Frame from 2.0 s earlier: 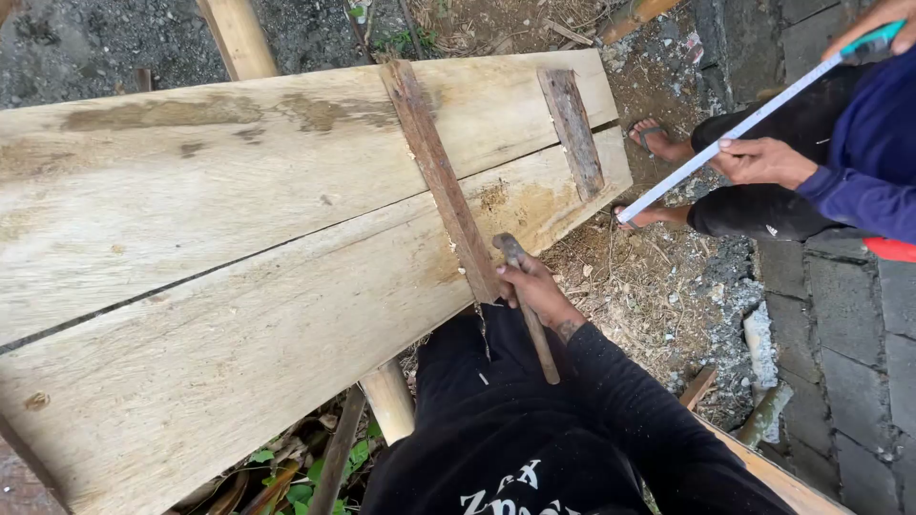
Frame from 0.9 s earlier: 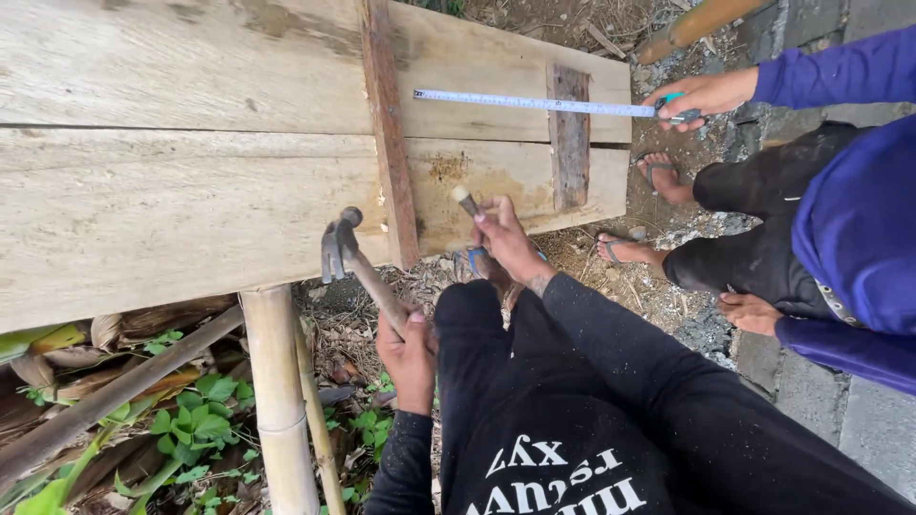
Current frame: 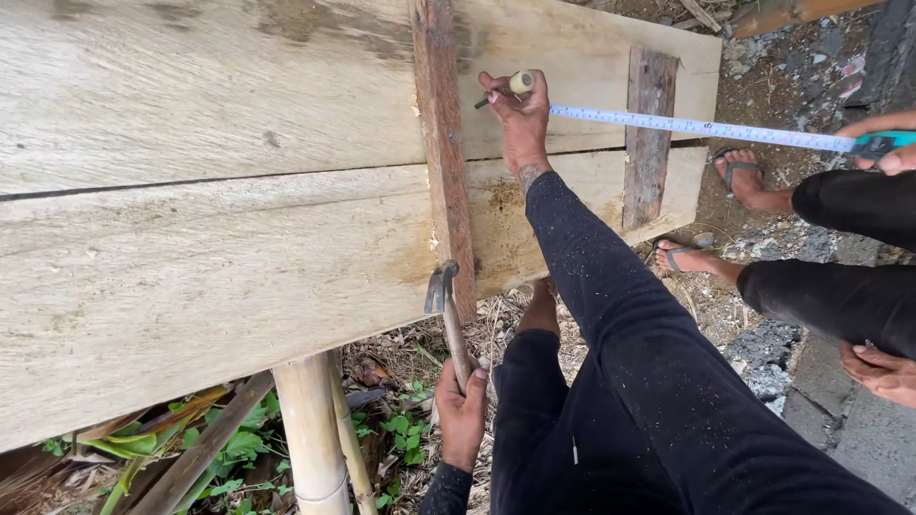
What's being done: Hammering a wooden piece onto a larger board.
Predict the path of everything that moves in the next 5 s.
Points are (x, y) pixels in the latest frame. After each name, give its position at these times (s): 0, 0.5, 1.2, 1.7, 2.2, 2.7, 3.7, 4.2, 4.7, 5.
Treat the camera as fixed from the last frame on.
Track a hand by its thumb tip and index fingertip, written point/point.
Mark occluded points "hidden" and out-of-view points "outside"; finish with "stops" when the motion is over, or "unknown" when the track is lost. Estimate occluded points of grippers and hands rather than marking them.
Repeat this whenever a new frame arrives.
claw hammer with wooden handle: (451, 322) (506, 143) (493, 287) (628, 175) (549, 99) (506, 97) (469, 127) (483, 271) (515, 321) (510, 303)
chisel with cream-ended handle: (504, 92) (523, 93) (550, 95) (521, 118) (538, 117) (555, 117) (342, 429) stops
left hand: (480, 365)/(479, 371) (485, 240)/(456, 186) (513, 345)/(476, 307) (549, 265)/(570, 230) (508, 171)/(516, 123) (487, 177)/(479, 125) (469, 193)/(440, 180) (495, 321)/(467, 314) (513, 378)/(483, 365) (506, 351)/(475, 340)
right hand: (490, 92)/(507, 79) (510, 88)/(506, 75) (524, 90)/(534, 82) (510, 117)/(516, 106) (518, 133)/(516, 128) (529, 144)/(539, 119) (905, 457)/outside (691, 293)/(692, 191) (564, 243)/(533, 223) (583, 217)/(547, 204)

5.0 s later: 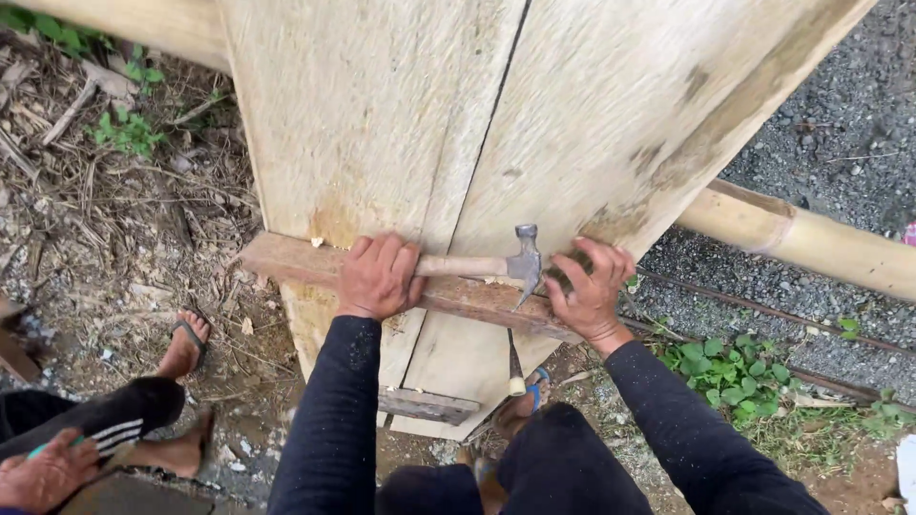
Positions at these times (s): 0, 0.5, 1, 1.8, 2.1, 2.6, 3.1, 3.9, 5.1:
claw hammer with wooden handle: (472, 266) (469, 224) (329, 340) (368, 368) (364, 368) (374, 369) (419, 420) (514, 391) (558, 441)
chisel with cream-ended handle: (514, 363) (514, 363) (514, 363) (514, 363) (546, 407) (550, 382) (554, 357) (567, 366) (573, 351)
left hand: (420, 273)/(415, 247) (408, 227)/(391, 214) (371, 360)/(373, 344) (386, 386)/(385, 382) (386, 387)/(382, 385) (390, 383)/(389, 380) (448, 447)/(449, 416) (518, 422)/(511, 402) (531, 449)/(548, 457)
right hand: (546, 278)/(553, 259) (552, 232)/(567, 220) (553, 227)/(561, 221) (573, 381)/(578, 370) (536, 392)/(530, 391) (496, 349)/(502, 344) (553, 364)/(550, 360) (559, 367)/(577, 361) (552, 360)/(553, 348)

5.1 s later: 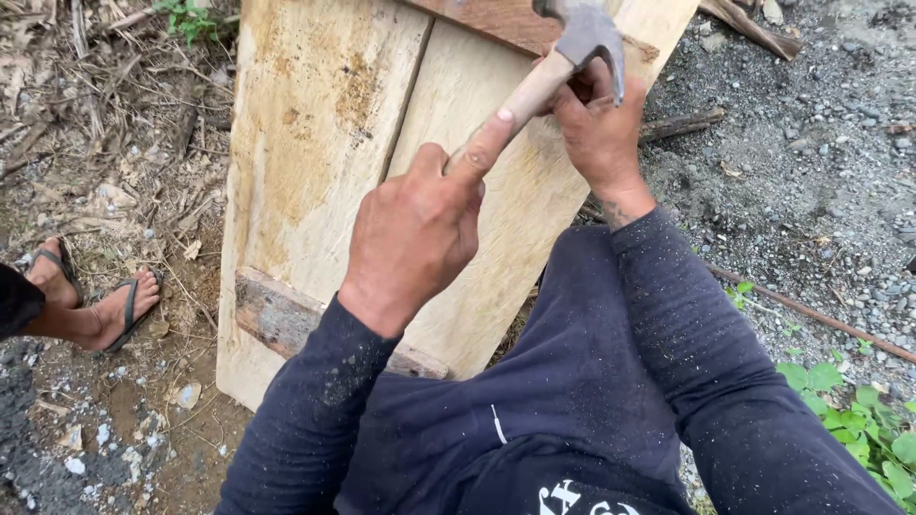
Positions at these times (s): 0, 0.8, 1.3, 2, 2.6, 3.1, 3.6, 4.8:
claw hammer with wooden handle: (530, 93) (499, 79) (417, 259) (344, 98) (309, 57) (350, 187) (358, 142) hidden
chisel with cream-ended handle: (580, 89) (552, 85) (483, 40) (504, 35) (521, 32) (541, 151) (521, 65) (526, 67)
left hand: (479, 180)/(505, 102) (459, 184)/(463, 107) (441, 305)/(406, 270) (375, 217)/(315, 142) (440, 141)/(426, 61) (384, 245)/(347, 194) (388, 228)/(337, 171) (456, 126)/(449, 53)
right hand: (547, 71)/(553, 54) (525, 110)/(531, 93) (466, 68)/(479, 40) (505, 35)/(512, 35) (493, 42)/(505, 34) (519, 133)/(528, 113) (525, 40)/(530, 33) (536, 35)/(540, 42)

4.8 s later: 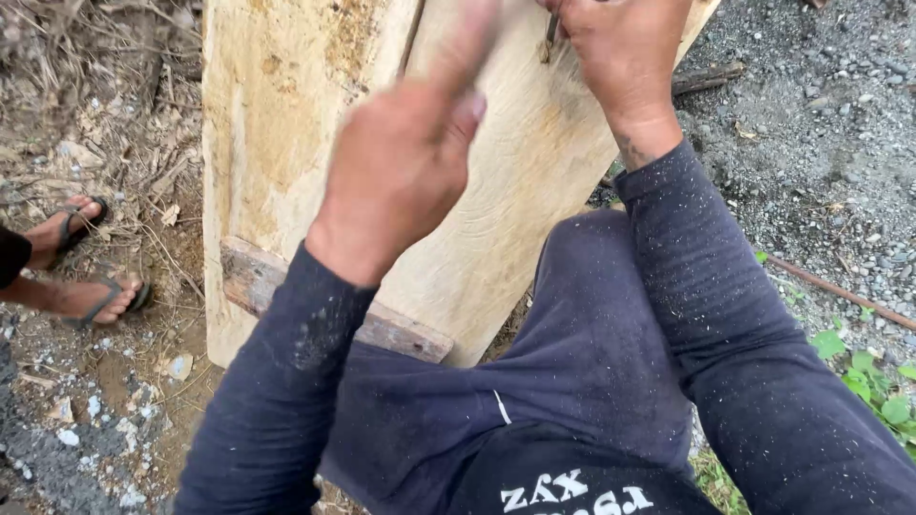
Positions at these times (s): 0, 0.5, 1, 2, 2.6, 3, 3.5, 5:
claw hammer with wooden handle: hidden (293, 197) (450, 263) (506, 332) (426, 247) (392, 226) (408, 257) (389, 260)
chisel with cream-ended handle: (552, 23) (537, 80) (564, 117) (556, 111) (543, 106) (549, 60) (527, 117) (502, 120)
left hand: (475, 98)/(470, 4) (364, 268)/(301, 223) (464, 327)/(414, 278) (498, 259)/(485, 239) (449, 261)/(426, 243) (428, 259)/(418, 258) (438, 293)/(437, 281) (418, 295)/(428, 281)
right hand: outside (508, 105)/(519, 76) (546, 142)/(565, 124) (548, 139)/(556, 108) (544, 126)/(533, 108) (532, 77)/(544, 59) (522, 137)/(525, 122) (492, 133)/(477, 105)

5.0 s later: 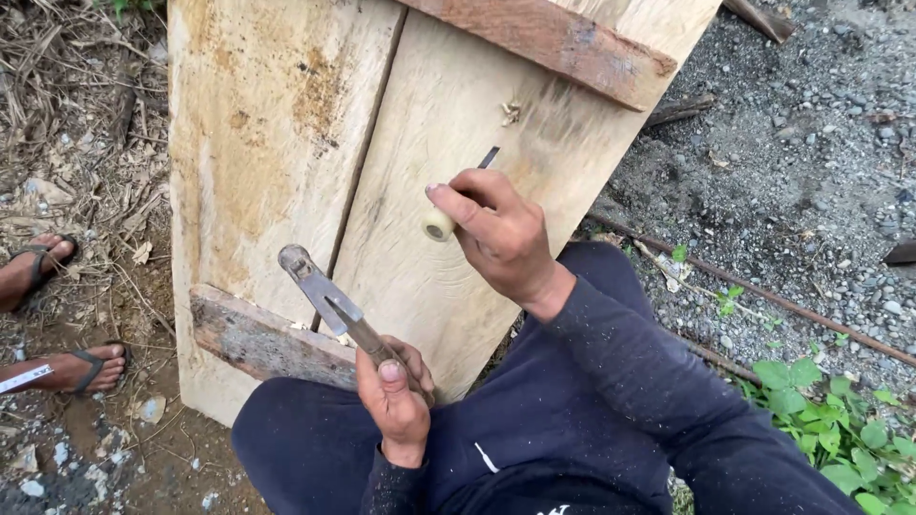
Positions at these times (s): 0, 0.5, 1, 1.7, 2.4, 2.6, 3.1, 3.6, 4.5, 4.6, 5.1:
claw hammer with wooden handle: (358, 329) (352, 332) (396, 265) (318, 324) (252, 340) (277, 457) (383, 209) (253, 283) (221, 388) (381, 203) (237, 273)
chisel with cream-ended handle: (459, 197) (452, 166) (459, 162) (441, 197) (436, 164) (434, 160) (440, 154) (430, 160) (435, 143) (448, 144) (429, 149)
left hand: (388, 367)/(400, 344) (390, 365)/(402, 337) (424, 311)/(422, 302) (370, 365)/(380, 330) (336, 381)/(346, 342) (331, 434)/(319, 371) (399, 283)/(396, 269) (312, 334)/(338, 301) (365, 335)/(368, 308) (408, 281)/(401, 284) (294, 325)/(327, 296)
right hand: (451, 206)/(431, 188) (434, 179)/(425, 165) (437, 174)/(436, 158) (421, 181)/(443, 176) (409, 165)/(412, 161) (411, 160)/(415, 152) (409, 159)/(421, 141) (405, 170)/(411, 159) (410, 148)/(419, 135) (412, 145)/(419, 131) (396, 163)/(401, 149)

